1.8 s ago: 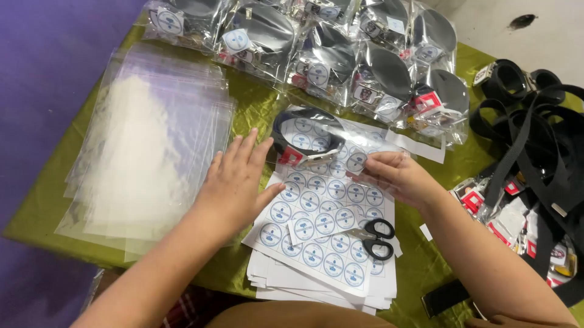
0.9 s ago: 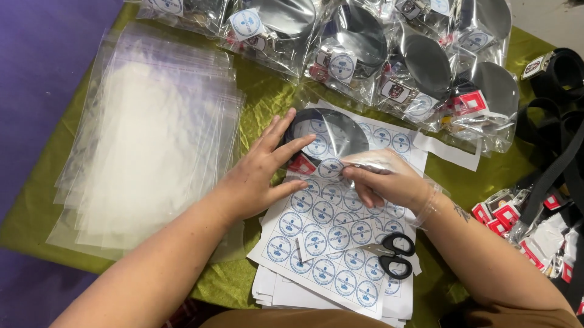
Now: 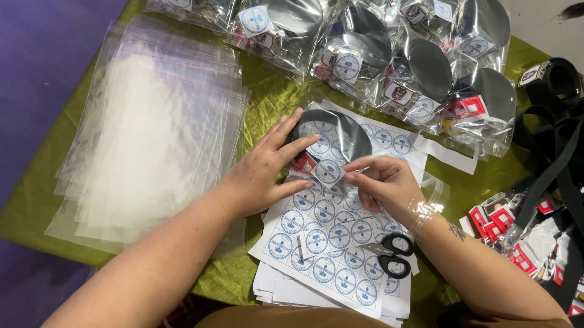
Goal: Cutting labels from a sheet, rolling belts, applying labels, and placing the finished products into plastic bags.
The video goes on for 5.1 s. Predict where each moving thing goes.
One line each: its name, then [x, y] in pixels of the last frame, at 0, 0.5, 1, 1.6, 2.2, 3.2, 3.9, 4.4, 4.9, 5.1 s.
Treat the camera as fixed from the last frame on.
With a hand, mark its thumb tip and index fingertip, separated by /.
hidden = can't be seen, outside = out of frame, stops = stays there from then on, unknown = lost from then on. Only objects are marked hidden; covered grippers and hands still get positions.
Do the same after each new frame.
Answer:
coiled black belt with red tag in clear bag: [329, 144] [328, 143] [329, 146] [330, 145] [333, 156] [329, 182] [350, 174] [350, 171] [354, 180] [352, 181]
single cut label with blue round logo: [328, 173] [316, 172] [313, 172] [304, 173] [317, 185] hidden hidden hidden hidden hidden
left hand: [312, 185]/[321, 138] [311, 185]/[321, 139] [310, 185]/[323, 143] [306, 184]/[325, 141] [316, 198]/[319, 145] [344, 139]/[340, 136] [332, 138]/[330, 130] [325, 134]/[324, 126] [332, 140]/[322, 126] [331, 141]/[335, 133]
right hand: [347, 177]/[341, 168] [339, 180]/[333, 171] [339, 183]/[329, 167] [351, 187]/[321, 173] [465, 207]/[453, 194] [390, 190]/[388, 192] [426, 177]/[431, 166] [432, 176]/[452, 173] [432, 179]/[440, 184] [436, 183]/[440, 180]

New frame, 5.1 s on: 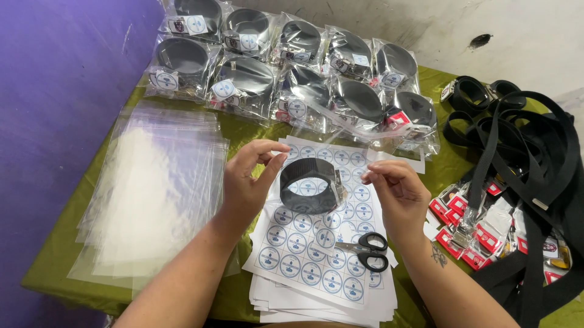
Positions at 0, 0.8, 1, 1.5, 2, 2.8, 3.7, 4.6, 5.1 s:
coiled black belt with red tag in clear bag: [310, 185] [307, 184] [307, 185] [306, 187] [299, 166] [308, 188] [323, 170] [318, 169] [317, 166]
left hand: [284, 155]/[286, 149] [278, 151]/[281, 149] [278, 152]/[278, 153] [253, 133]/[293, 149] [267, 143]/[295, 139] [285, 151]/[304, 161] [293, 156]/[305, 163] [288, 156]/[298, 159] [292, 157]/[293, 150]
right hand: [371, 173]/[372, 170] [372, 169]/[370, 163] [371, 173]/[368, 172] [369, 170]/[364, 171] [377, 166]/[360, 170] [338, 188]/[331, 180] [347, 176]/[340, 168] [349, 172]/[336, 167] [351, 171]/[340, 163]

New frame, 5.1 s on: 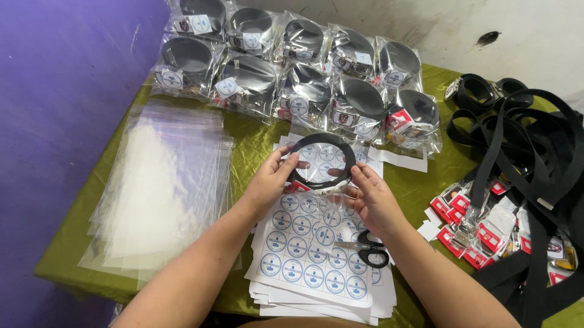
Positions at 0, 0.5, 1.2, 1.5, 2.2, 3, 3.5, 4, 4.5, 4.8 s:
coiled black belt with red tag in clear bag: [320, 164] [236, 38] [189, 46] [189, 51] [196, 51] [186, 52] stops
black belt with metal buckle: hidden hidden hidden hidden hidden hidden [481, 170] [491, 170] [469, 152] [404, 158]
left hand: [295, 154]/[297, 147] [198, 27]/[200, 13] [162, 25]/[169, 40] [151, 17]/[134, 4] [211, 36]/[201, 20] [308, 205]/[319, 165] [299, 253]/[290, 215] [341, 227]/[330, 191] [325, 195]/[330, 173] [332, 204]/[335, 186]
right hand: [354, 169]/[343, 161] [354, 171]/[333, 169] [349, 174]/[330, 175] [350, 173]/[330, 176] [350, 172]/[329, 177] [338, 184]/[328, 179] [376, 173]/[372, 174] [468, 195]/[490, 187] [462, 172]/[480, 158] [377, 180]/[382, 164]

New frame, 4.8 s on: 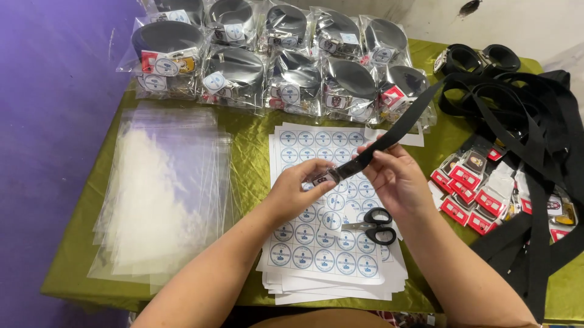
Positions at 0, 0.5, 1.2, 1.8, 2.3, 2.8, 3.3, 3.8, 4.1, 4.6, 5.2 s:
black belt with metal buckle: [401, 128] [400, 110] [414, 132] [411, 140] [410, 143] [348, 165] [337, 187] [311, 155] [308, 164] [294, 163] [286, 164]
left hand: [334, 184]/[334, 166] [316, 166]/[306, 147] [309, 158]/[315, 165] [267, 131]/[263, 124] [324, 169]/[326, 161] [273, 139]/[289, 144] [336, 184]/[327, 186] [230, 131]/[242, 131] [289, 153]/[296, 150] [272, 145]/[284, 167] [281, 155]/[275, 145]
right hand: [376, 155]/[379, 139] [364, 168]/[373, 151] [354, 172]/[350, 179] [353, 172]/[348, 176] [332, 189]/[329, 189] [354, 165]/[356, 167] [335, 189]/[339, 190] [357, 167]/[359, 169] [346, 176]/[350, 178] stops

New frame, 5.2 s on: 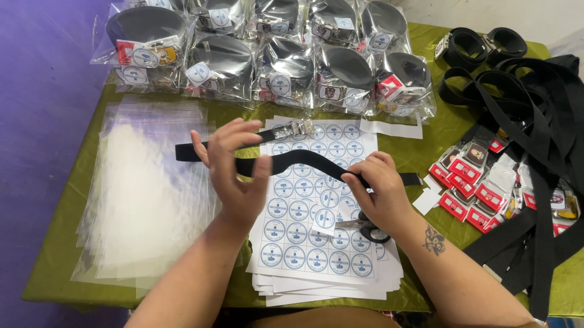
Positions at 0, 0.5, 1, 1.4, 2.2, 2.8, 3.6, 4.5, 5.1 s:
black belt with metal buckle: [274, 164] [233, 193] [230, 184] [233, 203] [233, 163] [231, 189] [240, 186] [317, 182] [319, 165]
cut strip of blue logo labels: [329, 200] [329, 200] [329, 200] [325, 216] stops
left hand: [267, 156]/[261, 144] [342, 208]/[331, 201] [324, 214]/[325, 214] [331, 200]/[330, 196] [303, 184]/[303, 180] [310, 183]/[312, 180] [319, 193]/[325, 190] [310, 187]/[313, 171] [307, 186]/[306, 177]
right hand: [343, 174]/[346, 175] [347, 166]/[350, 166] [351, 161]/[354, 162] [339, 174]/[342, 174] [356, 157]/[351, 157] [365, 161]/[360, 146] [334, 168]/[341, 161] [337, 181]/[329, 183] [341, 180]/[333, 180]

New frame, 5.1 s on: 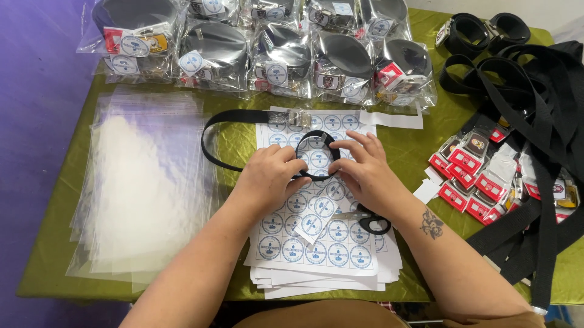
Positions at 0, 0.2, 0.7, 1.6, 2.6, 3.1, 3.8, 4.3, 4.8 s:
black belt with metal buckle: [318, 157] [318, 158] [320, 159] [320, 156] [319, 157] [323, 157] [322, 150] [322, 149] [325, 146]
left hand: [305, 178]/[303, 169] [310, 178]/[308, 176] [307, 176]/[306, 174] [302, 176]/[302, 169] [305, 182]/[303, 176] [308, 181]/[307, 175] [293, 166]/[300, 153] [296, 161]/[308, 142] [302, 169]/[308, 159]
right hand: [339, 171]/[331, 172] [327, 185]/[321, 174] [328, 183]/[322, 177] [349, 166]/[340, 168] [338, 172]/[332, 169] [328, 183]/[323, 179] [337, 173]/[329, 169] [335, 175]/[327, 171] [333, 180]/[335, 167]

